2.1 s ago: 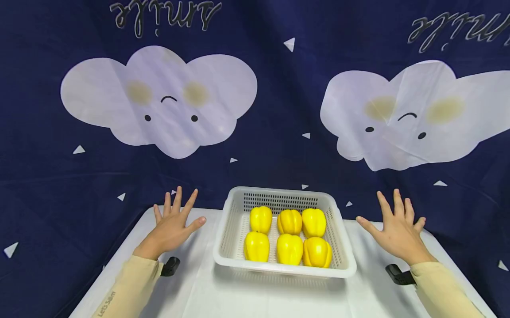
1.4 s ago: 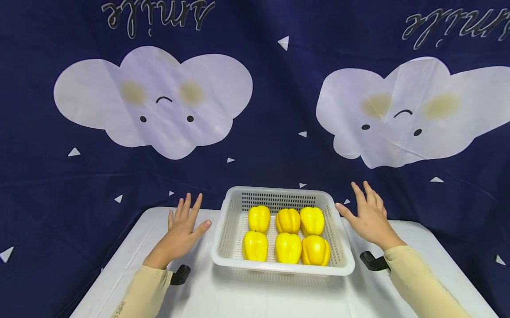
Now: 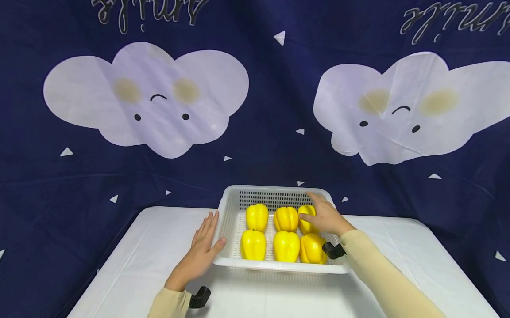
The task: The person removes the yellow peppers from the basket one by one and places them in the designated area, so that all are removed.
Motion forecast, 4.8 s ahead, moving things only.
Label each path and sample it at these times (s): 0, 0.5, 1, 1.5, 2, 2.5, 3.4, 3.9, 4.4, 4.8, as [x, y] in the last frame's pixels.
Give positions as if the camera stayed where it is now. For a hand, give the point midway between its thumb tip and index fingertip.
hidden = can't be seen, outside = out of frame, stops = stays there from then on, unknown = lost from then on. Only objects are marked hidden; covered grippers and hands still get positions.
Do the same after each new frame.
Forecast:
yellow bell pepper: [308, 219] [306, 217] [305, 218] [303, 217] [303, 213] [309, 210] [322, 208] [331, 206] [342, 204] [350, 205]
left hand: [222, 225] [225, 233] stops
right hand: [305, 204] [302, 215] [303, 218] [301, 217] [303, 213] [309, 209] [321, 206] [332, 204] [343, 203] [350, 204]

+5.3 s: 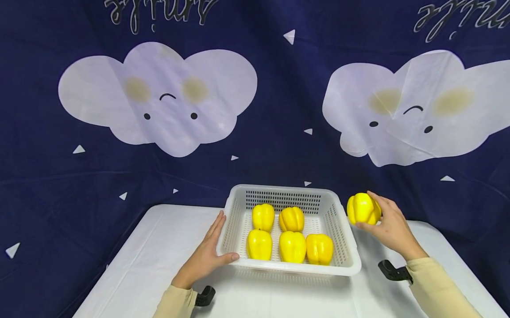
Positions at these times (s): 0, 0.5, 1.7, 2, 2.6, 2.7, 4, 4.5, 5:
yellow bell pepper: [363, 209] [361, 215] [360, 224] stops
right hand: [364, 208] [362, 215] [361, 226] [362, 225] [363, 224] [364, 222] [327, 197] [308, 199] [297, 204]

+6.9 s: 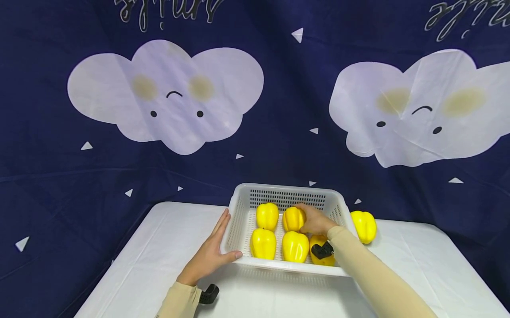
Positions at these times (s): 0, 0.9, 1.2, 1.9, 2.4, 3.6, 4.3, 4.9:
yellow bell pepper: [294, 219] [295, 215] [297, 213] [310, 211] [321, 212] [358, 213] [377, 216] [388, 220]
right hand: [297, 221] [294, 217] [297, 215] [311, 212] [323, 213] [360, 214] [379, 217] [389, 222]

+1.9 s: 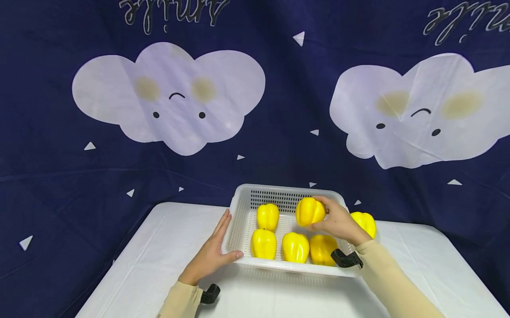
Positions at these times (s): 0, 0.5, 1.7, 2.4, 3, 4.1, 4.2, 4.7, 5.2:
yellow bell pepper: [310, 212] [322, 212] [358, 213] [377, 217] [387, 220] [392, 229] [391, 229] [388, 231] [388, 232]
right hand: [311, 213] [324, 214] [360, 215] [378, 218] [389, 223] [393, 231] stops

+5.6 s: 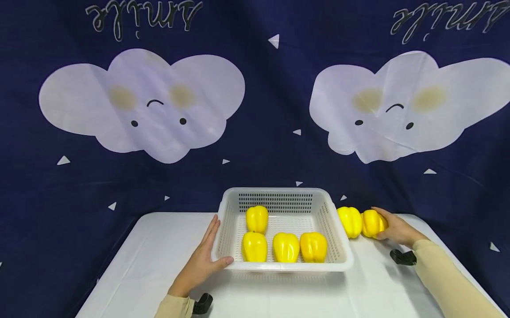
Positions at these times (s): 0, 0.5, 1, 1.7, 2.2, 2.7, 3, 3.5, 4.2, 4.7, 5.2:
right hand: [377, 224] [379, 221] [372, 203] [331, 196] [306, 198] [286, 201] [277, 204] [265, 210] [258, 216] stops

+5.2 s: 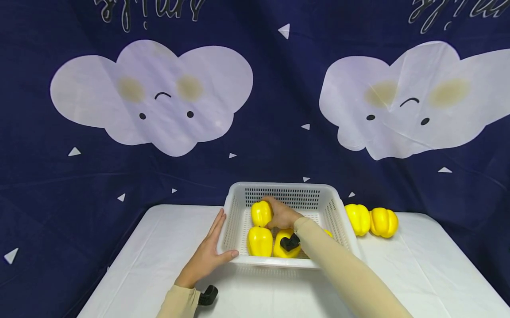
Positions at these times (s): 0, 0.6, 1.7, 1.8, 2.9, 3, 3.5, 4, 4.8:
yellow bell pepper: [261, 214] [261, 211] [277, 202] [278, 202] [301, 202] [304, 202] [321, 204] [335, 208] [361, 212]
right hand: [264, 214] [263, 212] [279, 201] [280, 201] [304, 201] [307, 202] [325, 203] [339, 207] [365, 211]

